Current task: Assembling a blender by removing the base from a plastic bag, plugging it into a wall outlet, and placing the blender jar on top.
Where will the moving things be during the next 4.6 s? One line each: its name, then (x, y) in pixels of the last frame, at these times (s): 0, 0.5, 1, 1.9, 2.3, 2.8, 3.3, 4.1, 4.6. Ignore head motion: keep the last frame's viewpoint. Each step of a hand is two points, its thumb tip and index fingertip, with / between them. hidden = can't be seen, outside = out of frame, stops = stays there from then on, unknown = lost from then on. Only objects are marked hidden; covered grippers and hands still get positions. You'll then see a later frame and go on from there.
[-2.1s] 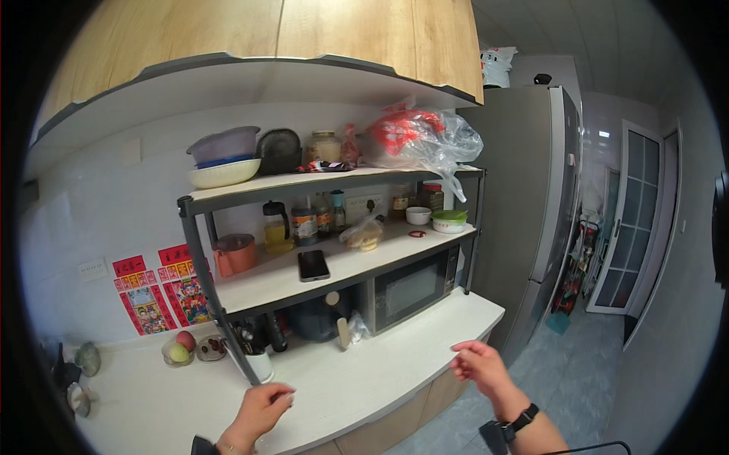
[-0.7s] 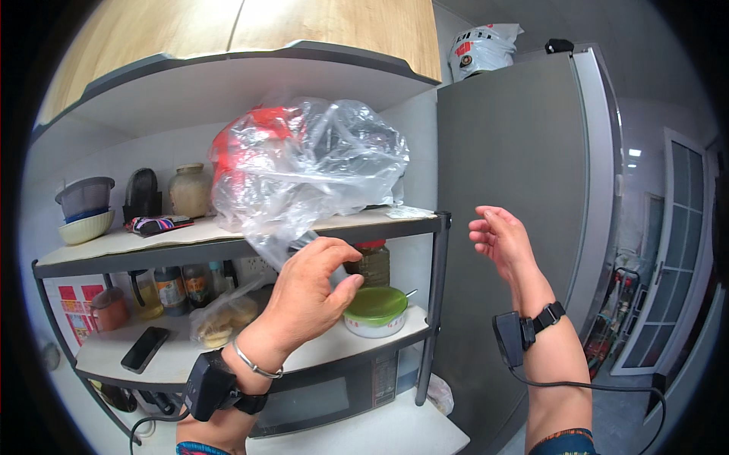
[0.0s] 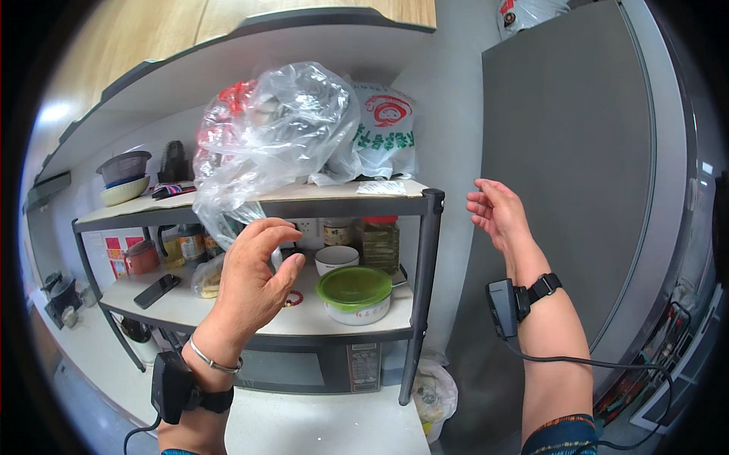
small white sachet: (382, 187) (382, 187) (382, 187) (364, 191) (309, 187) (304, 194) (298, 201) (332, 198) (311, 192)
left hand: (297, 259)/(295, 237) (318, 244)/(312, 215) (361, 206)/(346, 185) (351, 203)/(336, 203) (286, 190)/(282, 183) (287, 199)/(284, 181) (275, 198)/(267, 195) (309, 232)/(312, 194) (287, 198)/(287, 183)
right hand: (484, 182)/(476, 184) (461, 162)/(455, 164) (405, 167)/(410, 160) (393, 157)/(397, 154) (397, 150)/(388, 156) (395, 160)/(395, 158) (412, 158)/(406, 159) (409, 153)/(422, 154) (407, 154)/(413, 161)

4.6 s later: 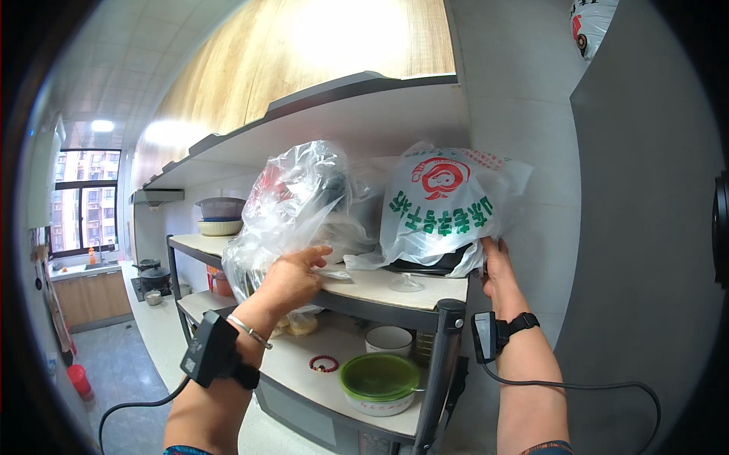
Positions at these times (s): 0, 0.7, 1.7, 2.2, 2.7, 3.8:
white printed plastic bag: (447, 205) (449, 206) (457, 206) (453, 205) (459, 200) (484, 194)
black blender base: (433, 262) (437, 262) (420, 259) (410, 260) (407, 256) (408, 272)
left hand: (314, 274)/(324, 259) (395, 261)/(393, 249) (421, 254)/(403, 235) (419, 255)/(398, 232) (408, 258)/(396, 220) (411, 256)/(410, 213)
right hand: (480, 234)/(497, 240) (493, 243)/(496, 237) (511, 225)/(484, 228) (500, 213)/(478, 223) (505, 227)/(506, 216) (531, 240)/(530, 220)

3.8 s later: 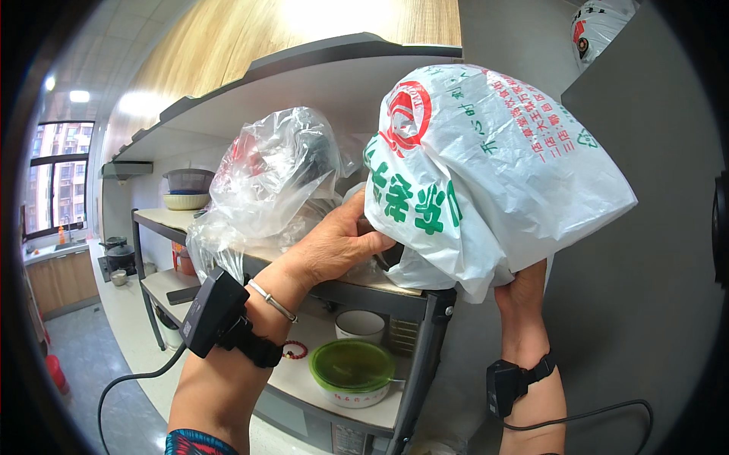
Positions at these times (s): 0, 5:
white printed plastic bag: (484, 176) (192, 398)
black blender base: (390, 255) (182, 432)
left hand: (397, 237)/(397, 191) (170, 390)/(175, 383)

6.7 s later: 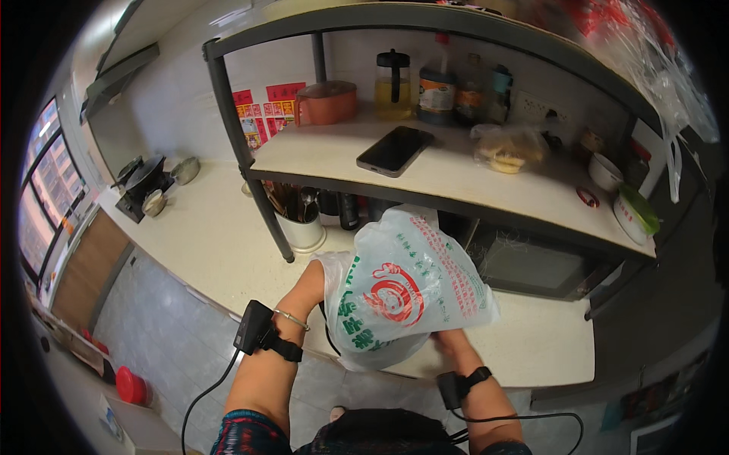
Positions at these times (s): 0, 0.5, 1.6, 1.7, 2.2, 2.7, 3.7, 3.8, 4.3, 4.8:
white printed plastic bag: (404, 287) (402, 282) (408, 282) (415, 273) (421, 269) (422, 279) (504, 317) (517, 319) (525, 328) (522, 333)
black blender base: (333, 324) (333, 319) (350, 323) (351, 321) (358, 321) (358, 317) (349, 299) (349, 297) (353, 292) (350, 289)
left hand: (355, 276)/(357, 267) (359, 274)/(359, 268) (365, 276)/(366, 264) (371, 274)/(369, 267) (357, 271)/(364, 266) (345, 280)/(352, 269) (319, 272)/(333, 251) (316, 269)/(329, 249) (314, 264)/(326, 244) (316, 260)/(321, 242)
right hand: (432, 307)/(428, 304) (383, 356)/(380, 324) (407, 311)/(418, 278) (379, 317)/(385, 285) (396, 314)/(406, 314) (453, 289)/(485, 271) (554, 334)/(554, 322) (562, 338)/(561, 329) (565, 340)/(564, 343) (559, 340)/(558, 330)

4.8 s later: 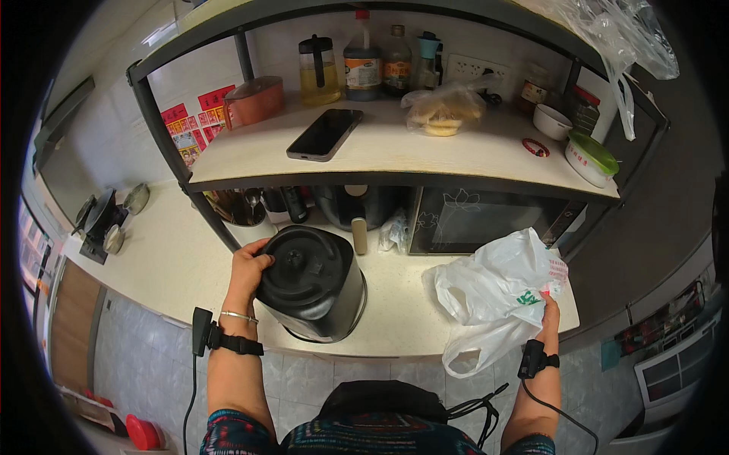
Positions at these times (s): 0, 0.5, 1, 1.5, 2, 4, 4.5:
white printed plastic bag: (498, 293) (484, 305) (534, 385) (608, 403) (653, 382) (686, 332) hidden
black blender base: (310, 282) (307, 297) stops
left hand: (271, 260)/(273, 241) (288, 256)/(262, 217) (495, 428)/(526, 384) (592, 408)/(599, 396) (654, 382)/(657, 378) (668, 309)/(666, 311) (667, 317)/(666, 318)
right hand: (538, 294)/(535, 284) (529, 311)/(540, 283) (545, 391)/(557, 371) (635, 434)/(645, 425) (642, 395)/(658, 382) (682, 333)/(683, 332) (675, 314)/(673, 313)

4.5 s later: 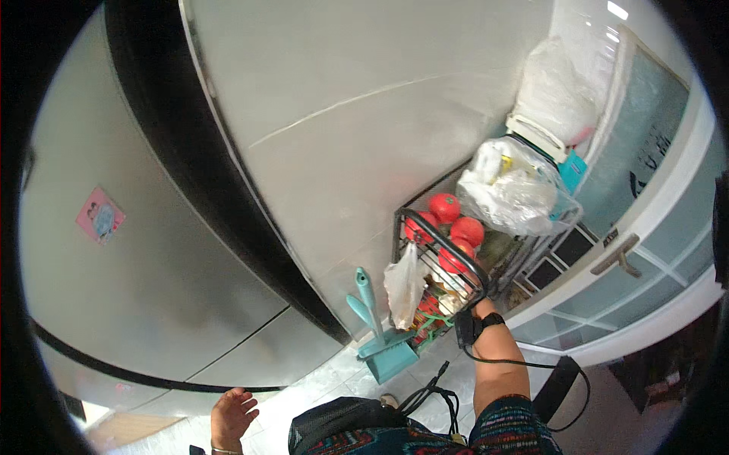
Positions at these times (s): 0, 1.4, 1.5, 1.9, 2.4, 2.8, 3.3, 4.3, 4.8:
left hand: (227, 394)/(237, 394) outside unknown
right hand: (467, 263)/(460, 263) (188, 421)/(190, 416) (165, 425)/(167, 422) unknown

